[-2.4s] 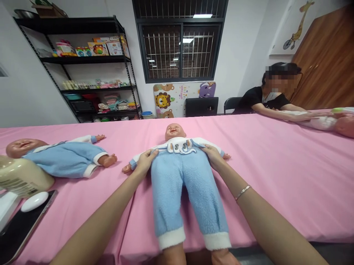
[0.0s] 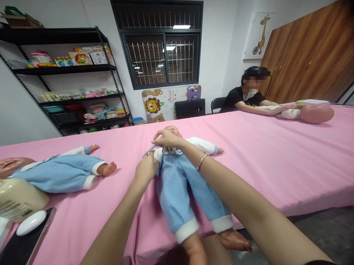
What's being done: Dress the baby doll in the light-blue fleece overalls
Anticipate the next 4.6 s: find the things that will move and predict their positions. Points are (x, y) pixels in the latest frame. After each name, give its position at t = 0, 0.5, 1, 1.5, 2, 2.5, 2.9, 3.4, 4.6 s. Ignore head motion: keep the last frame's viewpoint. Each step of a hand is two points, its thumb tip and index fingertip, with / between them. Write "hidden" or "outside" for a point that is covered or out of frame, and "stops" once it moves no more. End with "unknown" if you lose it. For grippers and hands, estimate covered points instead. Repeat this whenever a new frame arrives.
baby doll in white top: (178, 146) (178, 145) (172, 144) (171, 143) (171, 143) (168, 144) stops
left hand: (158, 163)/(156, 152) (160, 162)/(164, 150) (139, 163)/(136, 152) (160, 154)/(157, 162) (183, 152)/(185, 155) (186, 148)/(188, 137) (187, 149)/(189, 138) (188, 148)/(188, 138) (186, 149)/(185, 149)
right hand: (152, 143)/(155, 142) (150, 134)/(150, 133) unknown

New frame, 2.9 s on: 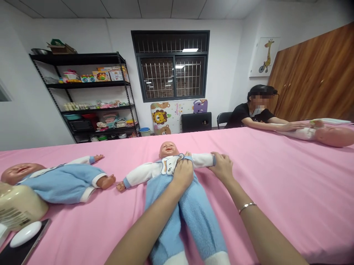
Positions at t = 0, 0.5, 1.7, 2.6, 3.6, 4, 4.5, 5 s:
baby doll in white top: (169, 159) (170, 158) (169, 159) (163, 163) (171, 159) stops
light-blue fleece overalls: (185, 199) (185, 200) (185, 199) (178, 197) (177, 198) (182, 196) (179, 193) (179, 188)
left hand: (189, 167)/(191, 155) (189, 166)/(191, 155) (188, 167)/(187, 166) (186, 151)/(176, 145) unknown
right hand: (208, 165)/(211, 156) (206, 157)/(213, 149) (192, 168)/(190, 163) (205, 152)/(194, 161) (189, 169)/(192, 175) (193, 169)/(201, 174) (192, 168)/(195, 170) (163, 263)/(166, 243)

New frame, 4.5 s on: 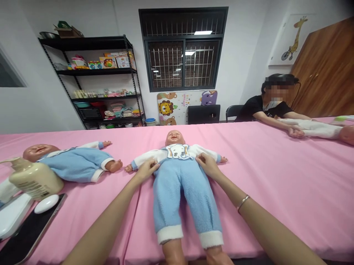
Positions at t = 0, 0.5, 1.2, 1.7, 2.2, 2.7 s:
left hand: (161, 163)/(157, 168) (156, 163)/(157, 164) (157, 157)/(152, 166) (157, 163)/(155, 169) (157, 165)/(156, 169) (158, 162)/(157, 170)
right hand: (196, 158)/(198, 161) (163, 240)/(167, 224) (175, 170)/(174, 170) (193, 161)/(198, 167) (205, 158)/(202, 151) (211, 157)/(208, 152)

